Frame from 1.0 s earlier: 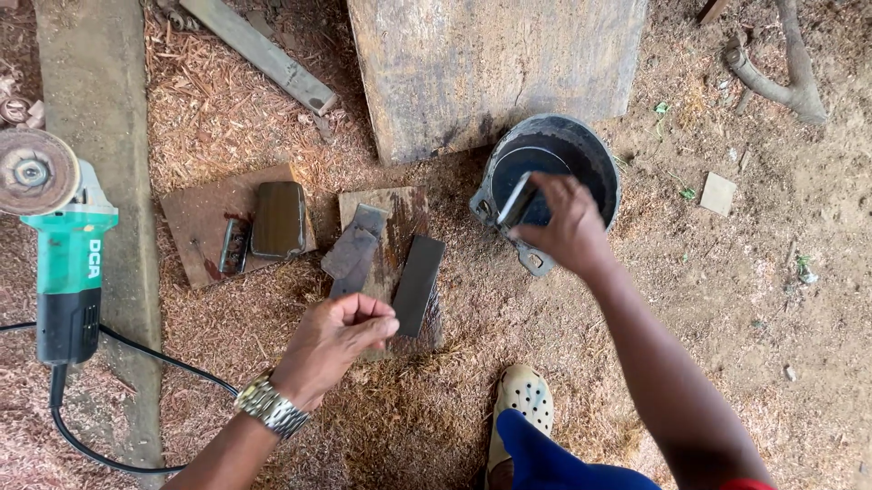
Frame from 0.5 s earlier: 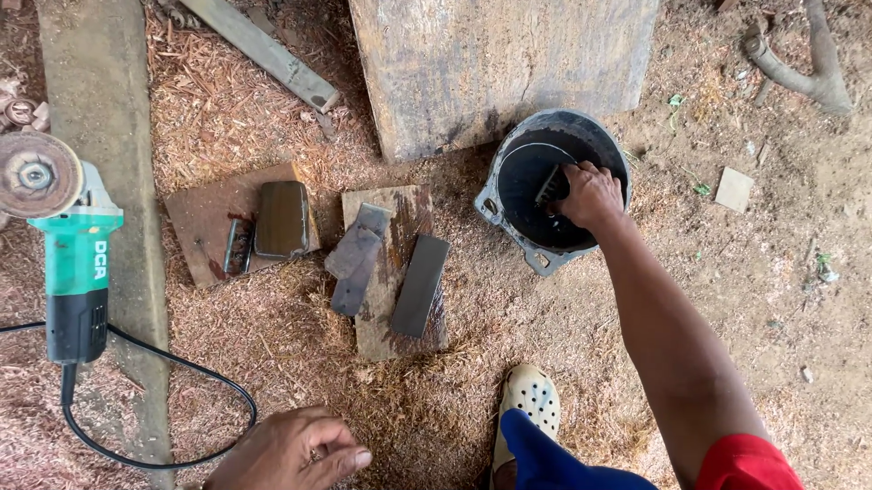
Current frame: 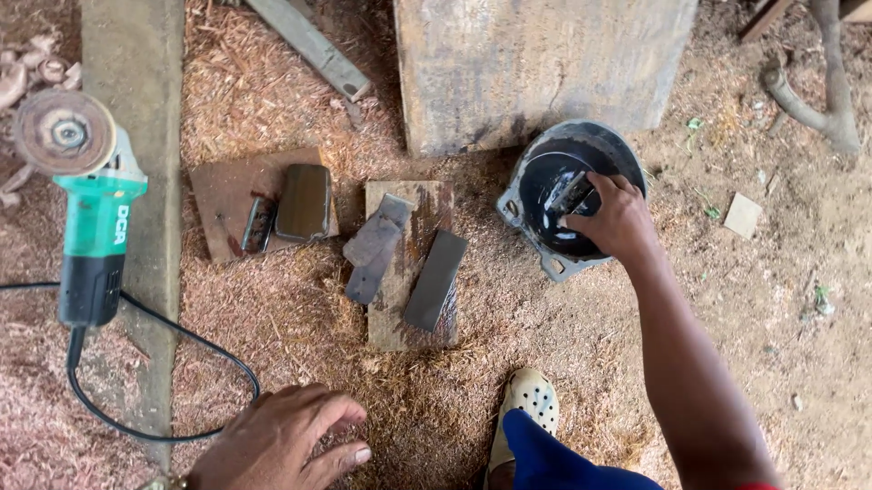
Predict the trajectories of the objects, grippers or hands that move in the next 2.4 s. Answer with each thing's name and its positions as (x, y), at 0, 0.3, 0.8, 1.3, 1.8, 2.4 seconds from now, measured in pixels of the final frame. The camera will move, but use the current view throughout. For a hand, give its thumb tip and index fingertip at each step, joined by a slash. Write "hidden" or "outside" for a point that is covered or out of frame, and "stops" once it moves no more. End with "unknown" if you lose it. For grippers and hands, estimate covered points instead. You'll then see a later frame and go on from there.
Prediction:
small rectangular metal sharpening block: (570, 193) (469, 265) (450, 273) (425, 329) (422, 344) (441, 295)
left hand: (361, 445)/(353, 424) (355, 453)/(349, 413) outside/(322, 441) outside/(322, 446) outside/(330, 444) outside/(330, 436)
right hand: (567, 229)/(594, 177) (491, 303)/(457, 257) (453, 307)/(464, 244) (431, 358)/(431, 298) (429, 377)/(426, 316) (444, 324)/(452, 267)

